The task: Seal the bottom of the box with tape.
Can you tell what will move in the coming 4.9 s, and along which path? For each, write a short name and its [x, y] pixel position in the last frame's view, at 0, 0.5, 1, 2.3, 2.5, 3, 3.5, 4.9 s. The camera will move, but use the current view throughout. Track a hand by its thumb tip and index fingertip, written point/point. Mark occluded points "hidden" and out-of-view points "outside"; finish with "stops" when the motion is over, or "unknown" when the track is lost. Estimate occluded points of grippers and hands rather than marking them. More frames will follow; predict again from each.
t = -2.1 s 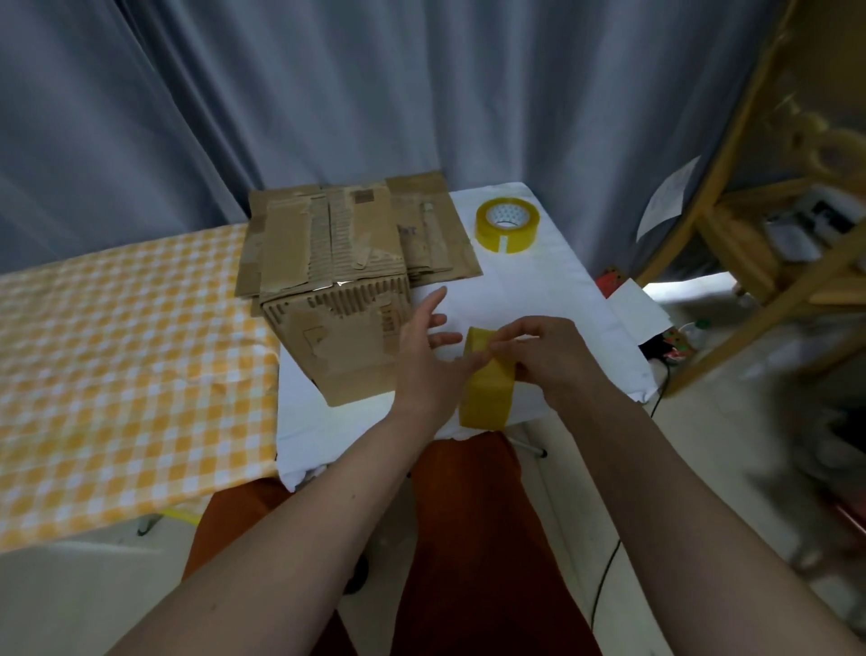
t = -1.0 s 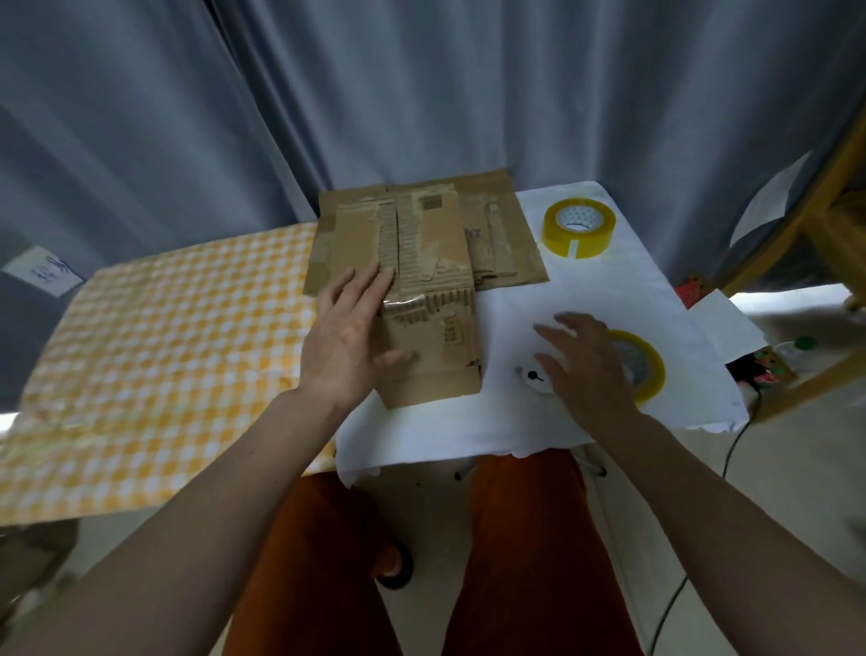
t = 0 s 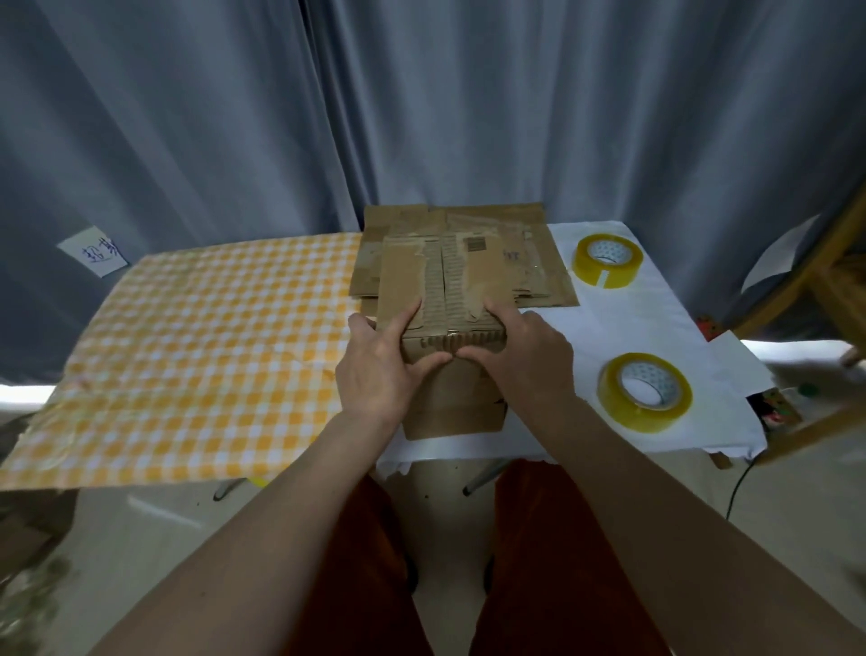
brown cardboard box: [448, 331] [437, 330] [438, 330] [461, 329] [445, 318] [470, 334] [452, 340] [463, 314]
left hand: [450, 354]/[412, 295] [459, 353]/[399, 269] [450, 346]/[385, 275] [435, 357]/[430, 300] [378, 325]/[350, 294] [406, 302]/[384, 265] [431, 319]/[416, 275] [457, 321]/[474, 271]
right hand: [459, 345]/[488, 298] [465, 341]/[467, 319] [424, 298]/[423, 293] [437, 236]/[458, 241] [482, 235]/[495, 255] [477, 264]/[505, 257] [442, 286]/[458, 245] [546, 298]/[529, 308]

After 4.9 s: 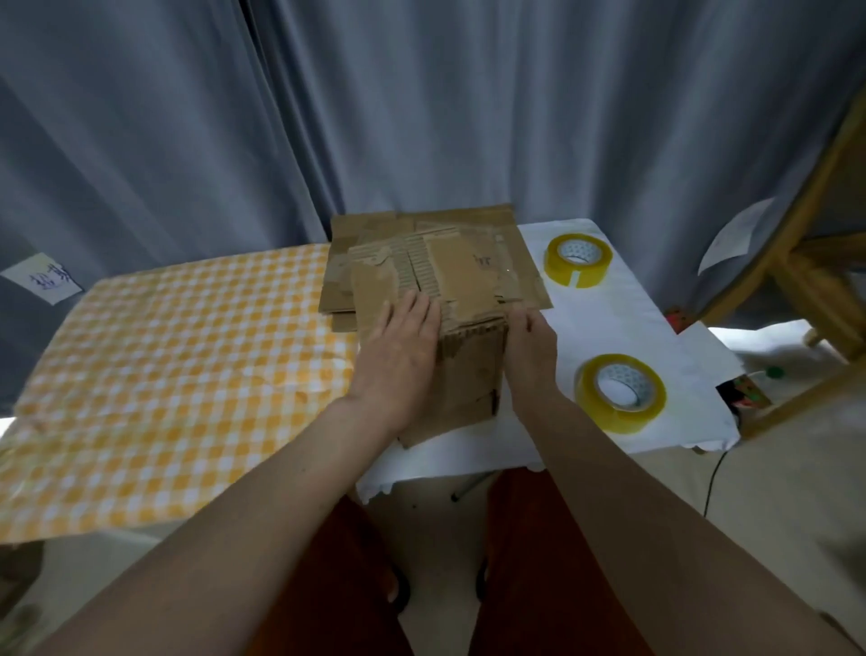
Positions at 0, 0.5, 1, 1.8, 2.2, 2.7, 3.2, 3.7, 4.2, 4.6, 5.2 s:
yellow packing tape roll: [620, 392] [625, 392] [580, 337] [533, 310] [497, 306] [466, 332] [498, 311] [521, 337] [530, 328] [533, 334] [533, 338]
left hand: [426, 341]/[440, 288] [444, 387]/[458, 305] [498, 343]/[468, 267] [504, 333]/[479, 289] [471, 314]/[459, 305] [425, 293]/[423, 297] [402, 315]/[414, 324] [364, 350]/[363, 361] [370, 356]/[373, 369] [402, 357]/[392, 376] [392, 363]/[384, 380]
right hand: [515, 311]/[499, 321] [617, 422]/[616, 400] [581, 372]/[575, 348] [538, 349]/[534, 306] [504, 339]/[503, 296] [470, 358]/[477, 282] [517, 315]/[531, 279] [552, 320]/[562, 287] [561, 318]/[561, 314] [551, 331]/[566, 316] [551, 336]/[553, 321]

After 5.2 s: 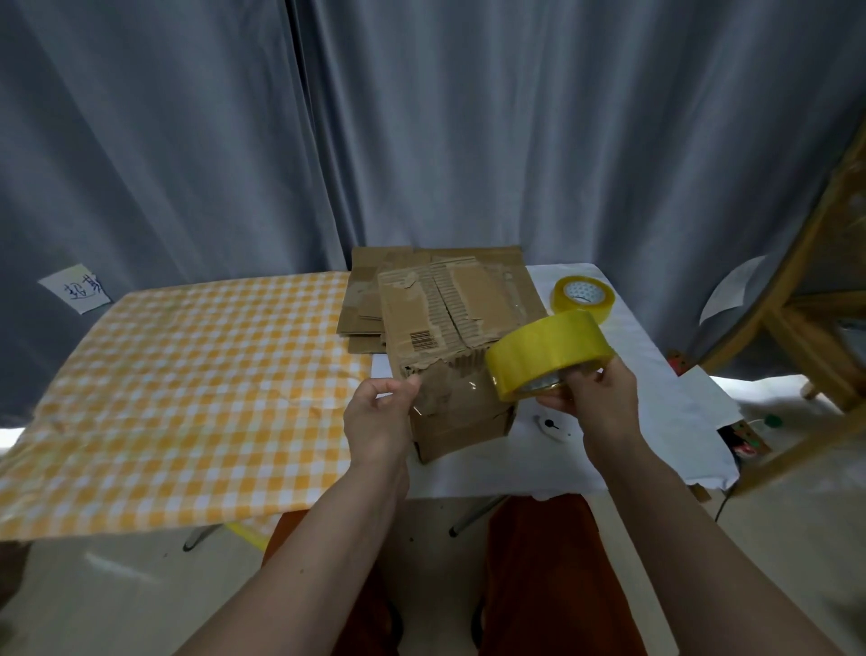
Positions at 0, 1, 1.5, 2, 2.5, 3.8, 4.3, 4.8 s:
brown cardboard box: [448, 354] [448, 354] [448, 354] [456, 348] [453, 341] [432, 346] [433, 344] [459, 324]
yellow packing tape roll: [548, 356] [572, 306] [576, 317] [577, 324] [571, 339] [548, 382] [549, 391] [475, 418]
left hand: [416, 375]/[408, 390] [384, 348]/[376, 361] [392, 361]/[394, 371] [398, 371]/[376, 395] [431, 375]/[431, 329] [451, 389]/[454, 332] [499, 371]/[464, 339] [443, 366]/[437, 319]
right hand: [561, 360]/[563, 346] [609, 299]/[612, 292] [603, 315]/[606, 311] [601, 327]/[605, 320] [587, 349]/[593, 342] [576, 383]/[552, 322] [573, 402]/[551, 343] [493, 389]/[481, 381]

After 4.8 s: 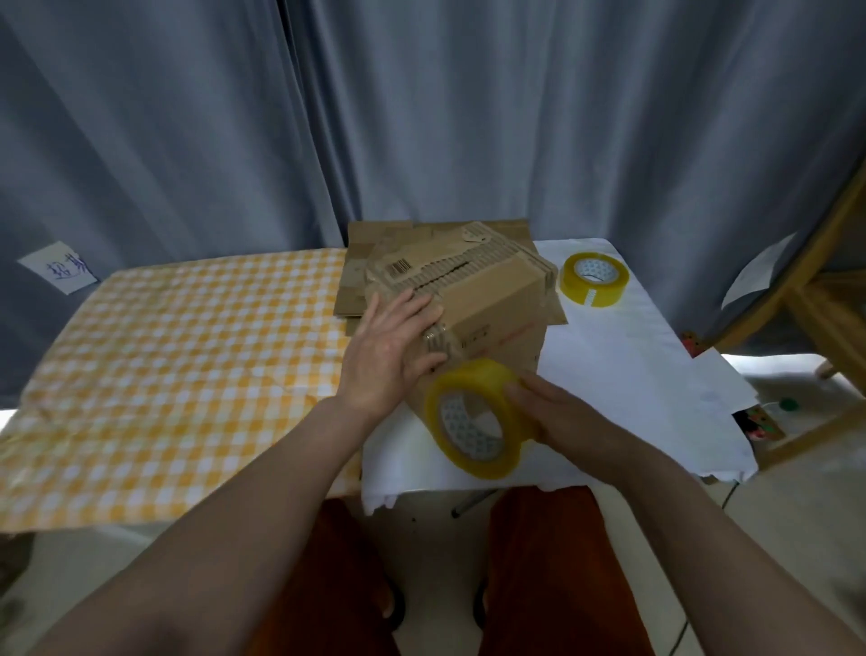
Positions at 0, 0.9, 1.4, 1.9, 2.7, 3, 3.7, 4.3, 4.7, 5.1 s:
yellow packing tape roll: [478, 418] [457, 451] [451, 431] [447, 428] [435, 423] [428, 429] [433, 440] [413, 431] [427, 439] [433, 419]
small white box cutter: [560, 418] [560, 418] [560, 418] [560, 416] [434, 346] [493, 356] hidden hidden hidden hidden
left hand: [443, 357]/[436, 305] [427, 360]/[379, 333] [436, 367]/[385, 331] [431, 356]/[377, 327] [429, 360]/[363, 331] [429, 378]/[362, 348] [422, 380]/[358, 320] [404, 363]/[331, 304] [388, 351]/[334, 282] [361, 340]/[290, 298]
right hand: [498, 387]/[485, 377] [465, 408]/[449, 419] [469, 396]/[459, 401] [559, 422]/[566, 410] [443, 362]/[444, 354] [488, 361]/[480, 356] [453, 378]/[452, 353] [429, 378]/[429, 384] [433, 361]/[433, 377] [440, 351]/[436, 368]

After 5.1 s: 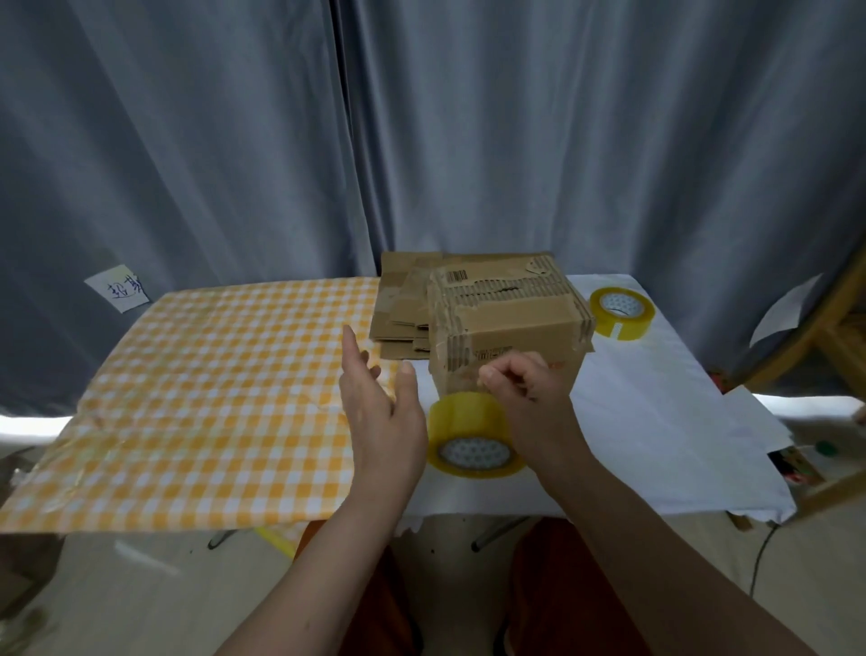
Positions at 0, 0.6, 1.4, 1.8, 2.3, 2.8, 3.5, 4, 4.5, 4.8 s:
yellow packing tape roll: [476, 436] [483, 444] [496, 453] [518, 458] [586, 449] [640, 429] [623, 412] stops
left hand: [414, 358]/[351, 318] [500, 407]/[438, 325] [486, 400]/[471, 354] [524, 392]/[517, 390] [586, 384]/[578, 388] [628, 362]/[628, 337] [481, 321]/[513, 296] [428, 334]/[459, 297] [404, 354]/[443, 316] [431, 348]/[416, 301]
right hand: [484, 371]/[480, 387] [490, 372]/[490, 389] [497, 375]/[499, 394] [528, 378]/[536, 401] [600, 402]/[581, 388] [653, 366]/[639, 372] [587, 431]/[579, 424] [584, 421]/[557, 394] [443, 347]/[454, 302] [447, 366]/[466, 309]

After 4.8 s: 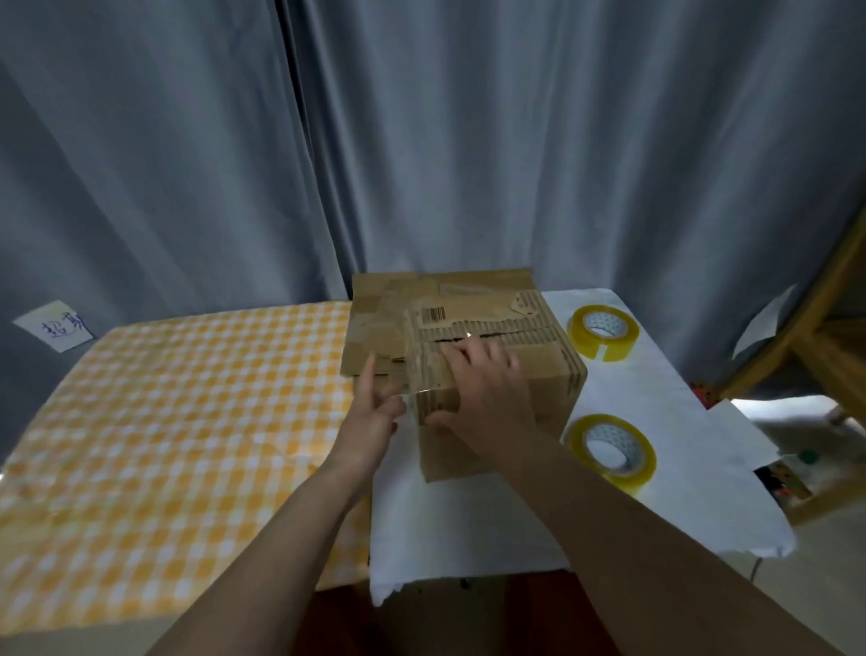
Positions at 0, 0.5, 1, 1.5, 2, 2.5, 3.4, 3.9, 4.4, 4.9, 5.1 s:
brown cardboard box: [492, 379] [495, 391] [490, 404] [493, 411] [494, 410] [494, 406] [442, 441] [444, 450] [443, 450] [453, 421] [447, 424]
left hand: [406, 400]/[387, 346] [425, 418]/[411, 393] [420, 405]/[429, 364] [433, 413]/[428, 353] [401, 385]/[406, 369] [435, 380]/[420, 357] [398, 351]/[400, 343] [350, 412]/[379, 412] [356, 420]/[324, 417] [406, 366]/[400, 350] [407, 378]/[385, 346]
right hand: [425, 418]/[444, 352] [428, 406]/[445, 369] [459, 452]/[460, 388] [447, 414]/[480, 396] [457, 427]/[486, 408] [464, 417]/[479, 409] [507, 402]/[544, 404] [514, 413]/[565, 379] [518, 378]/[522, 367] [525, 397]/[524, 387] [524, 399]/[513, 385]

